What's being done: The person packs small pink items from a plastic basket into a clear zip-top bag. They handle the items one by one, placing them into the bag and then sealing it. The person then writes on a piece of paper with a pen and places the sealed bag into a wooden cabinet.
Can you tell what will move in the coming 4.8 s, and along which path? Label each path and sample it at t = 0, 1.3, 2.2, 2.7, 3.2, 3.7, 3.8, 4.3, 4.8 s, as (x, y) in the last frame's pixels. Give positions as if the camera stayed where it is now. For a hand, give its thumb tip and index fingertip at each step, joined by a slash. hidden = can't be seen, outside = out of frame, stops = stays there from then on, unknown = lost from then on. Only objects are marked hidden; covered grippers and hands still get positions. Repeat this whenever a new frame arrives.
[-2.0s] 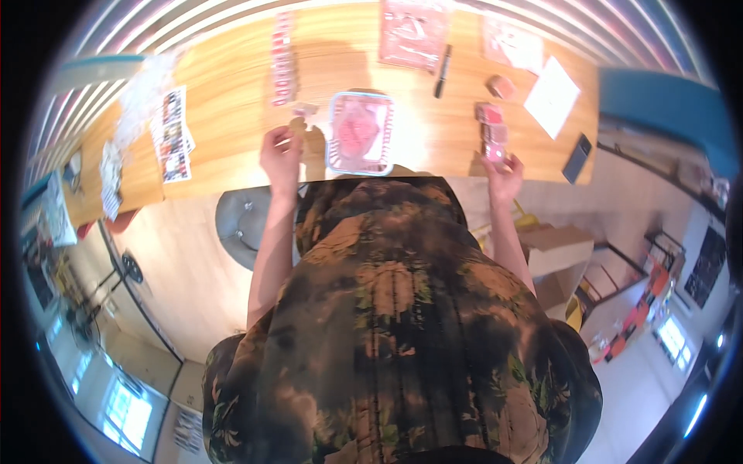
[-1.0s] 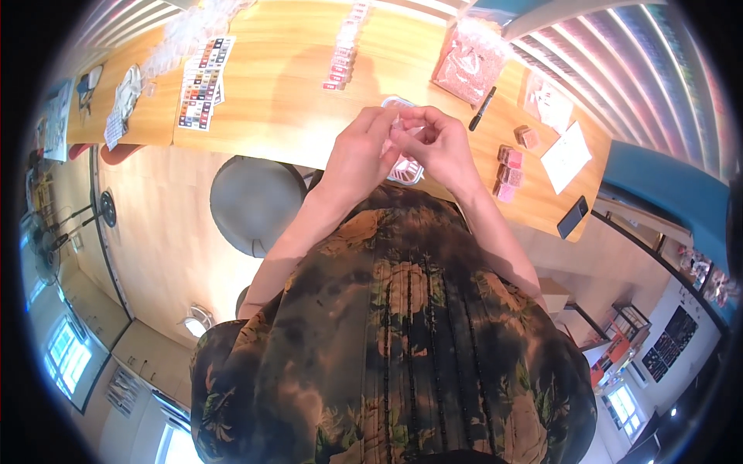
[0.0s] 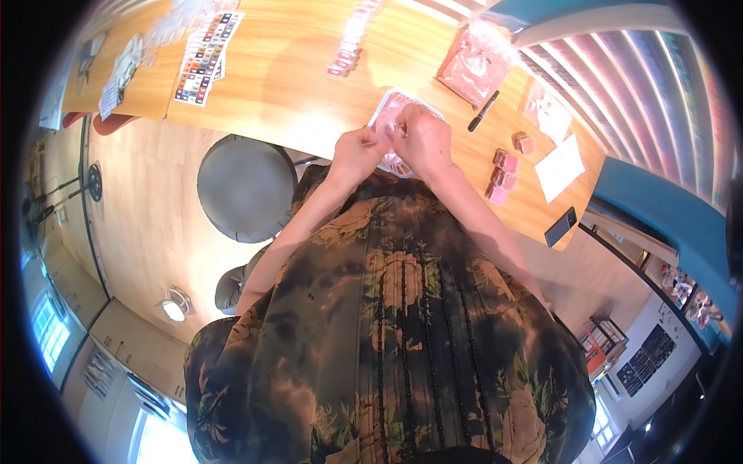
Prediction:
zip bag of bright pink beads: (392, 123) (396, 130) (416, 118) (408, 132) (392, 130) (397, 128) (398, 125) (395, 121) (405, 120)
small clear box for bright pink beads: (392, 132) (424, 136) (443, 143) (499, 212) (503, 196) hidden hidden hidden hidden
left hand: (386, 144)/(382, 150) (403, 147)/(390, 120) (429, 146)/(425, 128) (409, 122)/(405, 115) (376, 165)/(358, 146) (357, 150)/(350, 151) (353, 150)/(346, 148) (356, 127)/(350, 119) (404, 100)/(396, 93)
right hand: (393, 127)/(404, 124) (436, 132)/(436, 131) (427, 160)/(446, 135) (486, 207)/(508, 208) (449, 143)/(451, 130) (415, 102)/(413, 97) (418, 98)/(416, 96) (417, 93)/(416, 92) (411, 95)/(408, 93)

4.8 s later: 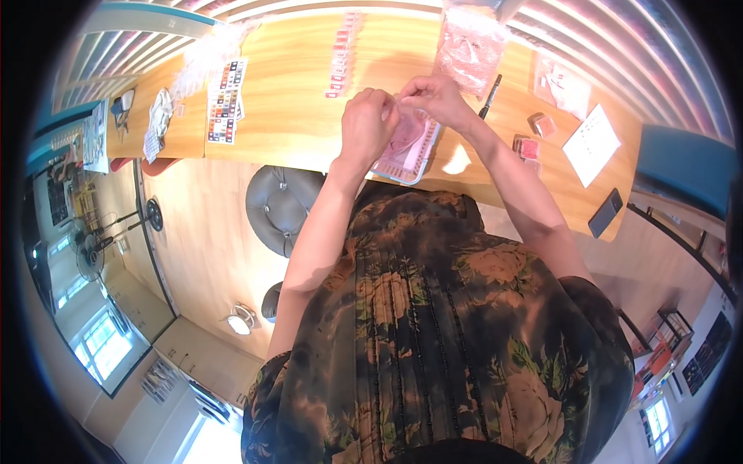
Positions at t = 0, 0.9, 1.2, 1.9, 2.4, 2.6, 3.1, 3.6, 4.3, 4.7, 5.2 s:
zip bag of bright pink beads: (405, 128) (402, 129) (401, 128) (402, 128) (401, 127) (401, 127) (398, 135) (397, 141) (392, 157) stops
left hand: (397, 108)/(388, 104) (387, 108)/(382, 107) (390, 107)/(381, 108) (380, 116)/(377, 114) (375, 120)/(371, 122) (381, 121)/(378, 119) (392, 82)/(391, 80) (385, 91)/(391, 84) (385, 100)/(394, 90) (390, 101)/(396, 91) (385, 108)/(399, 105)
right hand: (404, 101)/(402, 101) (400, 100)/(400, 100) (402, 94)/(402, 96) (401, 92)/(400, 93) (400, 93)/(399, 95) (404, 107)/(395, 85) (424, 163)/(363, 125) (377, 157)/(349, 137) (357, 162)/(354, 155) (349, 151)/(365, 145) (350, 145)/(372, 149)

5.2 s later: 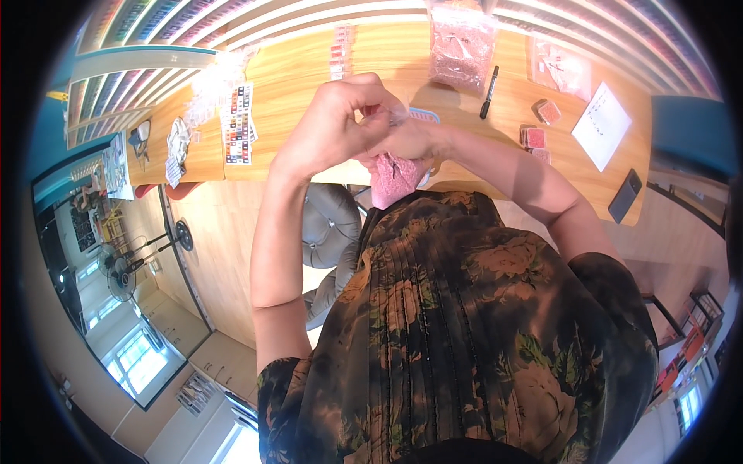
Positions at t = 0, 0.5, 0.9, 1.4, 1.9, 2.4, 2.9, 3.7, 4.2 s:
zip bag of bright pink beads: (395, 169) (402, 153) (409, 149) (410, 142) (424, 154) (468, 114) (470, 82) (452, 58) (449, 59)
left hand: (380, 119)/(394, 114) (375, 107)/(373, 101) (375, 106)/(371, 101) (367, 105)/(364, 102) (404, 107)/(400, 103) (443, 93)/(444, 86) (445, 90)/(448, 63) (431, 85)/(430, 77) (445, 103)/(444, 87)
right hand: (353, 159)/(375, 161) (377, 143)/(380, 151) (381, 135)/(388, 144) (375, 115)/(390, 134) (391, 142)/(381, 144) (455, 143)/(450, 91) (473, 96)/(472, 86) (453, 85)/(463, 72) (497, 89)/(509, 88)

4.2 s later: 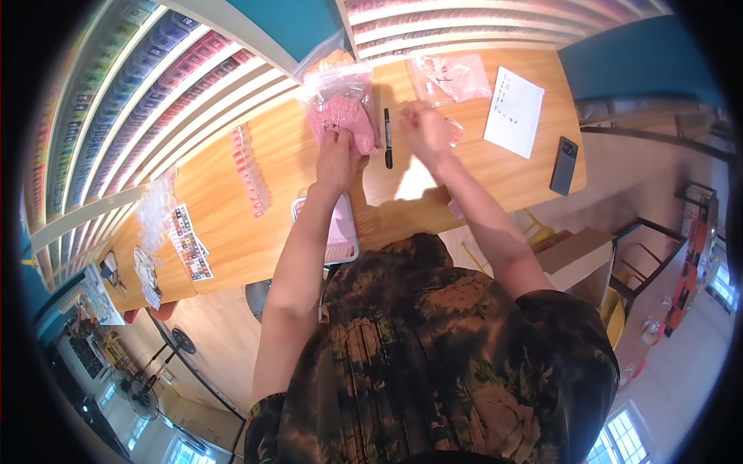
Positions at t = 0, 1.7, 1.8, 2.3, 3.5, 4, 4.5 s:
zip bag of bright pink beads: (342, 116) (330, 143) stops
zip bag of pale pink beads: (449, 78) (322, 210) (323, 213) (318, 213) (329, 212) (318, 217) (323, 211)
small clear box for pale pink beads: (239, 131) (239, 131) (239, 131) (239, 131) (239, 131) (237, 133) (274, 117)
left hand: (358, 154)/(351, 140) (316, 212)/(313, 211) (322, 209)/(323, 211) (325, 217)/(328, 219) (318, 226)/(311, 234) (331, 228)/(319, 233) (333, 218)/(327, 227)
right hand: (399, 121)/(410, 115) (347, 213)/(348, 215) (346, 219)/(348, 219) (329, 233)/(342, 222) (367, 184)/(374, 185) (277, 137)/(244, 134) (288, 116)/(269, 119)

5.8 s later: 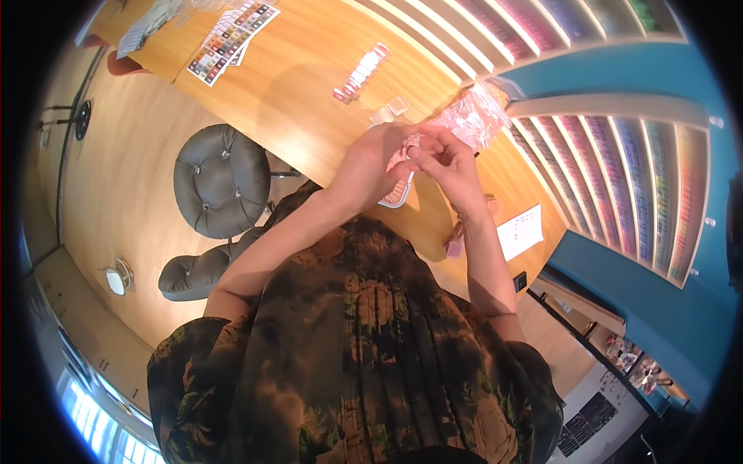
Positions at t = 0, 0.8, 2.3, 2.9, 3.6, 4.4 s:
zip bag of pale pink beads: (398, 174) (386, 159) (382, 156) (383, 158) (381, 164) (379, 165)
small clear box for pale pink beads: (412, 146) (390, 205) (389, 170) (383, 173) (388, 174) (389, 178)
left hand: (407, 162)/(414, 128) (382, 220)/(397, 184) (369, 173)/(357, 169) (376, 178)/(375, 179) (374, 176)/(371, 178) (369, 177)/(366, 176)
right hand: (417, 151)/(417, 132) (390, 207)/(388, 178) (387, 169)/(402, 170) (377, 169)/(379, 171) (404, 177)/(403, 182) (404, 177)/(403, 183)

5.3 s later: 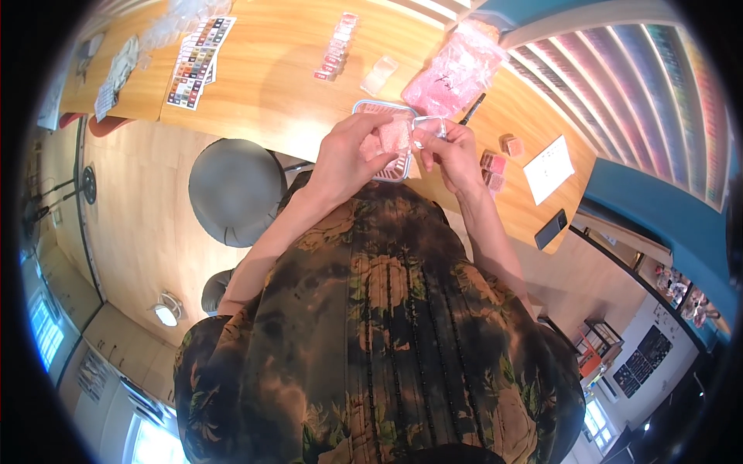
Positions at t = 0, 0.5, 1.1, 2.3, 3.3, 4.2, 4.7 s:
zip bag of pale pink beads: (376, 142) (389, 152) (392, 129) (392, 131) (386, 135) (378, 137) (378, 140)
small clear box for bright pink beads: (486, 198) (486, 198) (486, 198) (489, 184) stops
small clear box for pale pink beads: (396, 136) (406, 118) (457, 195) hidden (479, 190) stops
small box of coral red beads: (495, 164) (495, 164) (495, 164) (495, 164) (498, 143) (417, 93) (391, 73)
left hand: (391, 155)/(390, 117) (410, 130)/(404, 110) (427, 160)/(426, 140) (409, 174)/(411, 162) (377, 161)/(378, 150) (361, 163)/(362, 156) (356, 150)/(338, 126)
right hand: (418, 132)/(414, 132) (416, 137)/(420, 114) (447, 203)/(479, 187) (470, 183)/(490, 189) (517, 141)/(511, 148) (427, 81)/(420, 70) (395, 91)/(391, 65)

